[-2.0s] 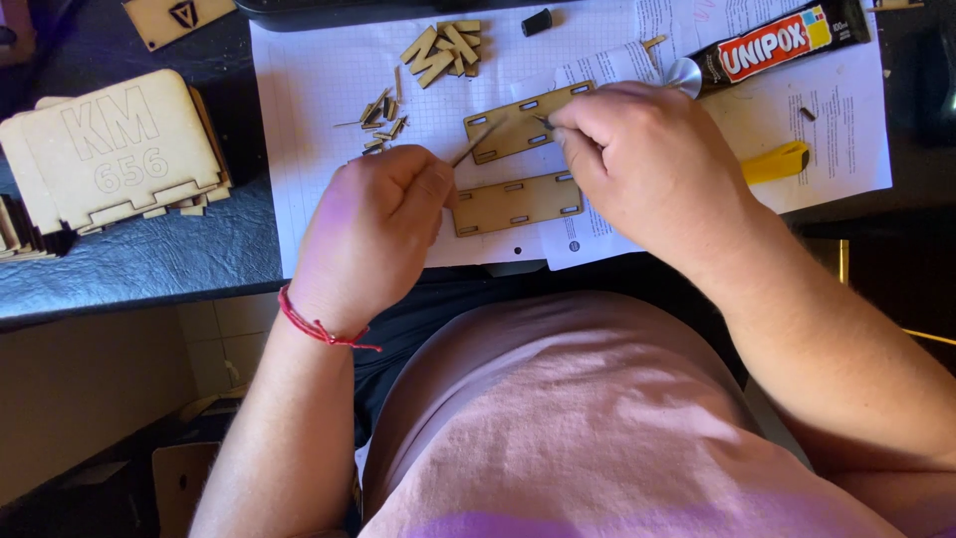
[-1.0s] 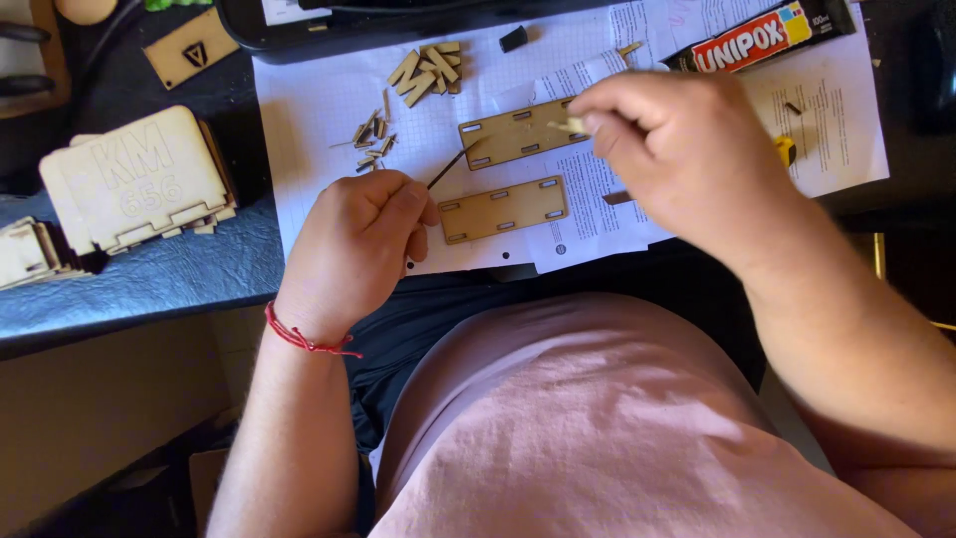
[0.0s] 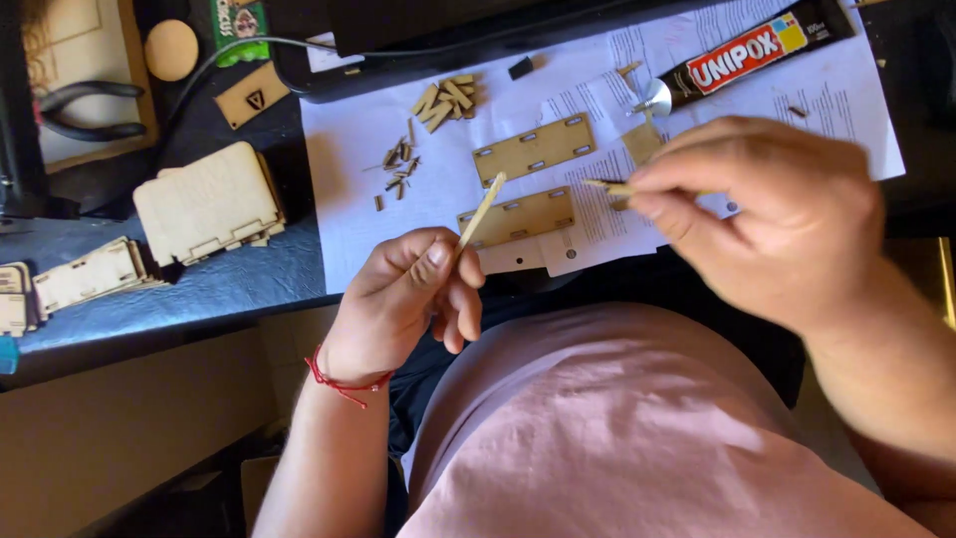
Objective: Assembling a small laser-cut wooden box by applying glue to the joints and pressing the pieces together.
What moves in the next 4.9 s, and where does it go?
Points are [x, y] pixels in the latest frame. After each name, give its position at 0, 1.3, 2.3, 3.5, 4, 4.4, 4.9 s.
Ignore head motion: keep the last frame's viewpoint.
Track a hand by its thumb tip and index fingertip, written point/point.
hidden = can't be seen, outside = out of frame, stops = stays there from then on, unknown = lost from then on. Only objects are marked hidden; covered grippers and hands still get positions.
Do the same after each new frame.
thin wooden stick: [474, 223] [498, 207] [500, 205] [504, 207] stops
small notched wooden scrap: [614, 187] [527, 168] [523, 162] [561, 163] [544, 185] [539, 174] [552, 152]
left hand: [449, 247]/[479, 281] [485, 226]/[511, 251] [486, 232]/[512, 256] [496, 243]/[507, 252] stops
right hand: [622, 186]/[635, 185] [545, 160]/[535, 167] [550, 151]/[533, 161] [570, 174]/[570, 152] [556, 179]/[552, 177] [557, 164]/[553, 165] [569, 150]/[568, 150]

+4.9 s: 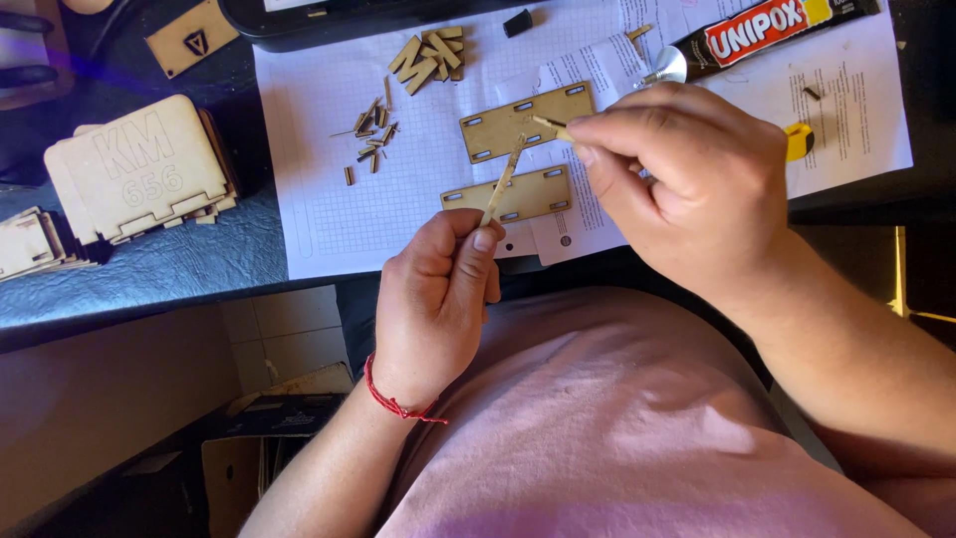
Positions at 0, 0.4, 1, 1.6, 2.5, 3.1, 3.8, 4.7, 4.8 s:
slotted wooden plate: [527, 121] [527, 121] [527, 121] [527, 121] [525, 149] [548, 226] [552, 246] [507, 169] [506, 168]
thin wooden stick: [499, 191] [491, 220] [521, 240] [626, 178] hidden hidden hidden hidden hidden
small notched wooden scrap: [559, 129] [879, 88] [855, 68] stops
left hand: [486, 234]/[498, 236] [465, 249]/[495, 260] [530, 272]/[533, 252] [573, 214]/[578, 198] [451, 188]/[435, 143] [448, 271]/[424, 216] [450, 289]/[428, 227] [422, 193]/[422, 166] [423, 195]/[420, 162]
right hand: [577, 126]/[577, 127] [914, 85]/[906, 70] [891, 56]/[873, 62] [654, 190]/[665, 202] [595, 183]/[598, 58] [606, 272]/[620, 167] [613, 284]/[637, 176] [595, 119]/[589, 153] [586, 122]/[593, 162]

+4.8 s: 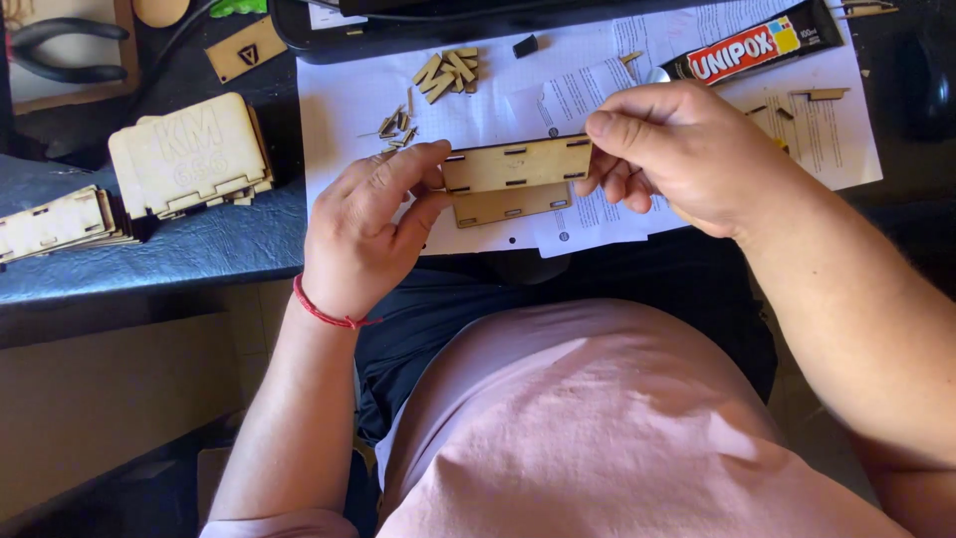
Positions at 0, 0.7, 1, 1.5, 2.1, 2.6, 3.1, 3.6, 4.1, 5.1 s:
slotted wooden plate: [517, 163] [511, 184] [509, 193] [510, 193] [497, 149] [505, 140] [505, 140] [505, 140] hidden hidden
slotted wooden plate: [512, 203] [512, 203] [512, 203] [512, 203] [512, 203] [513, 195] [516, 190] [525, 165] [508, 143] [506, 149]
left hand: [441, 187]/[441, 154] [445, 211]/[440, 192] [448, 224]/[451, 187] [451, 225]/[451, 183] [433, 154]/[443, 152] [457, 227]/[445, 181] [464, 221]/[448, 188] [446, 201]/[438, 155] [454, 176]/[441, 128] [457, 181]/[442, 138]
right hand: [589, 126]/[594, 163] [575, 185]/[576, 154] [564, 196]/[568, 174] [562, 198]/[568, 172] [575, 173]/[578, 157] [580, 214]/[580, 175] [578, 209]/[582, 169] [584, 184]/[589, 123] [570, 161]/[560, 106] [566, 163]/[569, 130]

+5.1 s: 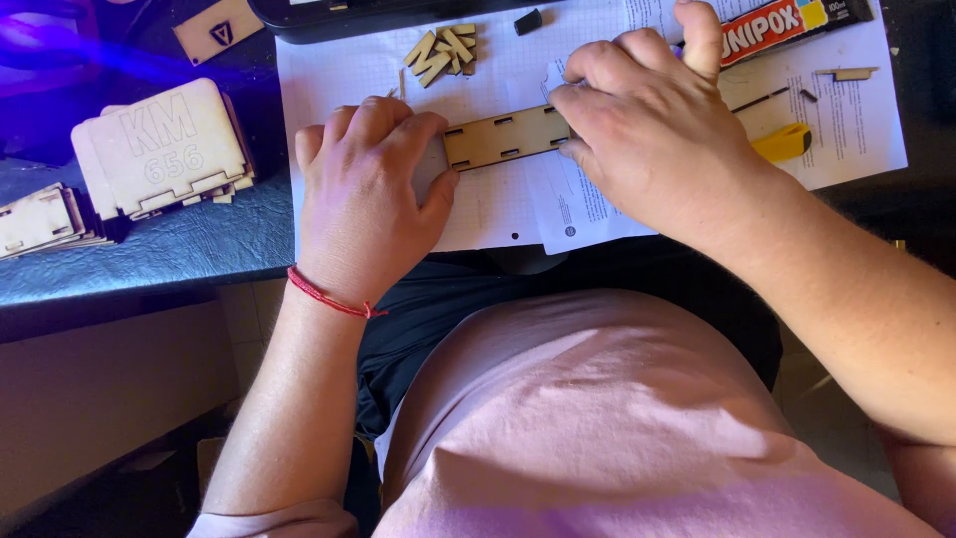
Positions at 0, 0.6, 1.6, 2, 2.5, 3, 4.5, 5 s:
slotted wooden plate: hidden [520, 163] [644, 419] [643, 422] [663, 451] [685, 492] hidden hidden
slotted wooden plate: [506, 138] [520, 157] [649, 414] [650, 413] [671, 438] [693, 483] [680, 431] [667, 397]
left hand: [454, 174]/[437, 126] [477, 184]/[457, 154] [549, 445]/[547, 408] [547, 427]/[547, 392] [574, 466]/[565, 422] [636, 502]/[644, 450] [604, 490]/[564, 411] [600, 470]/[556, 381]
right hand: [570, 152]/[574, 116] [583, 158]/[603, 154] [635, 391]/[661, 393] [658, 402]/[678, 407] [711, 471]/[713, 406] [705, 526]/[694, 443] [738, 466]/[825, 321] [697, 414]/[754, 317]

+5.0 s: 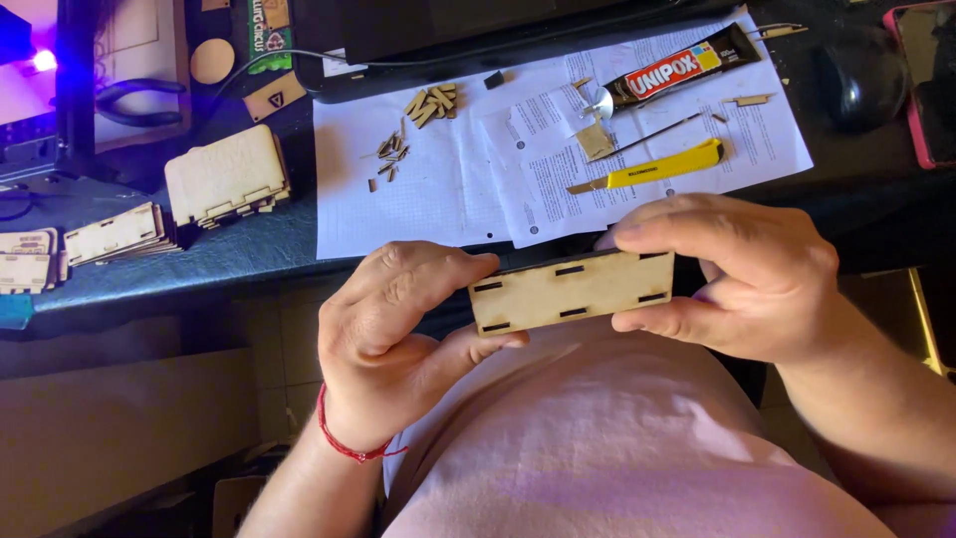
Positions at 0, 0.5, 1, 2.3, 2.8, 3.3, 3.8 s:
slotted wooden plate: hidden [579, 285] [578, 289] [565, 298] [561, 318] stops
slotted wooden plate: [572, 291] [576, 278] [573, 282] [565, 287] [561, 312] [562, 312] [557, 302]
left hand: [522, 341]/[485, 270] [531, 373]/[501, 274] [501, 340]/[507, 285] [518, 315]/[512, 286] [535, 316]/[535, 290] [534, 313]/[540, 301] [495, 308]/[509, 301]
right hand: [613, 326]/[634, 236] [617, 305]/[627, 224] [613, 298]/[617, 220] [586, 313]/[587, 270] [567, 307]/[558, 294] [559, 301]/[556, 298] [580, 327]/[570, 289]

